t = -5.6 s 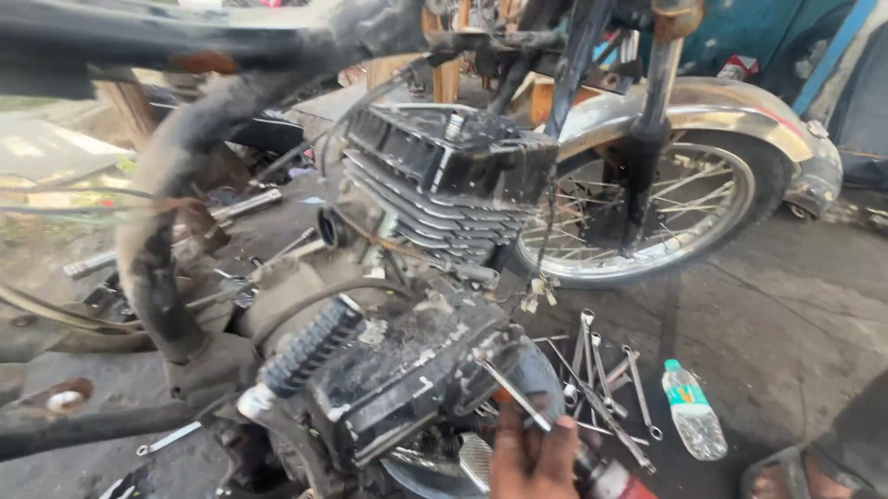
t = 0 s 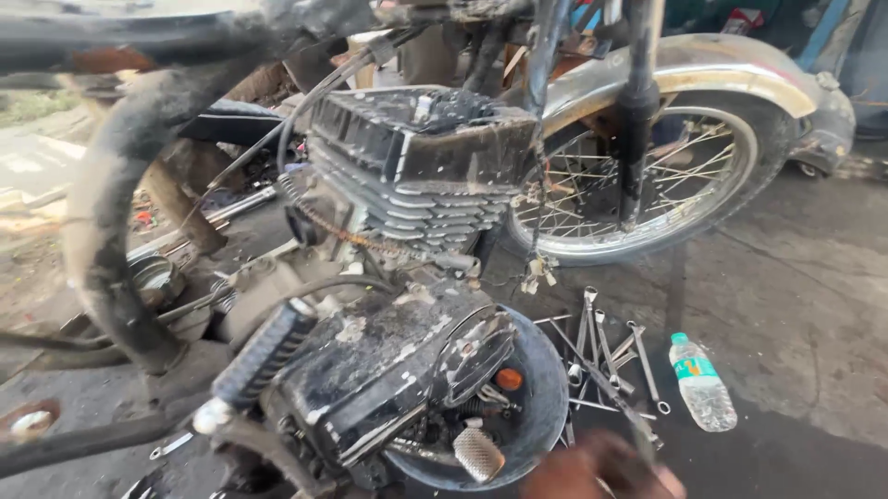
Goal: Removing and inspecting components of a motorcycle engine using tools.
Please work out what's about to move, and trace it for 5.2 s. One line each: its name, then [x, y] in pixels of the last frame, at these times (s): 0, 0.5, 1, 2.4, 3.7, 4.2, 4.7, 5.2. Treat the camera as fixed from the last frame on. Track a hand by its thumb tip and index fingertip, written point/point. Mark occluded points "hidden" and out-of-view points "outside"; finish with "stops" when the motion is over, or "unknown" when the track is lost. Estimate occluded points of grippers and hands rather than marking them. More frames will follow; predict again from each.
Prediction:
left hand: [646, 482]/[619, 451] [471, 431]/[473, 401] [475, 400]/[459, 386] [478, 401]/[474, 398] [473, 401]/[471, 398] [473, 395]/[467, 401] [469, 399]/[467, 398] [465, 403]/[468, 410]

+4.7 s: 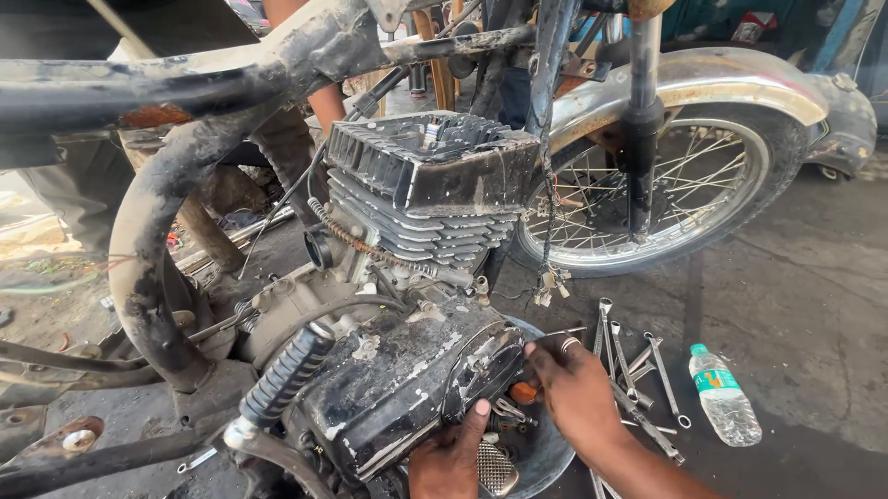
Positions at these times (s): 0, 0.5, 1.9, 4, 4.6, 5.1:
round black metal engine cover: [486, 369] [486, 369] [483, 364] [506, 362] [506, 353] [485, 352]
left hand: [481, 409]/[480, 407] [478, 412]/[482, 419] [481, 413]/[482, 410] [500, 409]/[484, 396] [506, 402]/[482, 372] [488, 386]/[475, 370]
right hand: [531, 345]/[529, 361] [533, 345]/[530, 360] [484, 370]/[491, 384] unknown

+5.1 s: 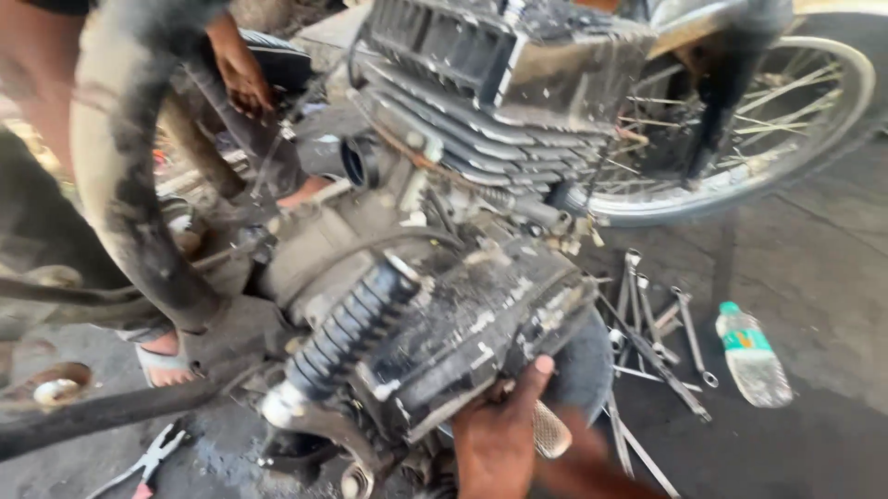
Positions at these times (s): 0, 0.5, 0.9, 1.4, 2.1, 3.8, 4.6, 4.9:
round black metal engine cover: [556, 330] [545, 359] [623, 418] [762, 479] outside stops
left hand: [542, 366]/[520, 344] [522, 398]/[512, 387] [513, 418]/[506, 385] [506, 408]/[498, 394] [502, 403]/[497, 395] [535, 358]/[484, 299] unknown
right hand: [528, 431]/[533, 409] [605, 291]/[585, 312] [639, 362]/[608, 384] [774, 465]/[786, 459] [790, 470]/[784, 460] [599, 381]/[595, 373] [534, 379]/[536, 348] [535, 388]/[548, 356]

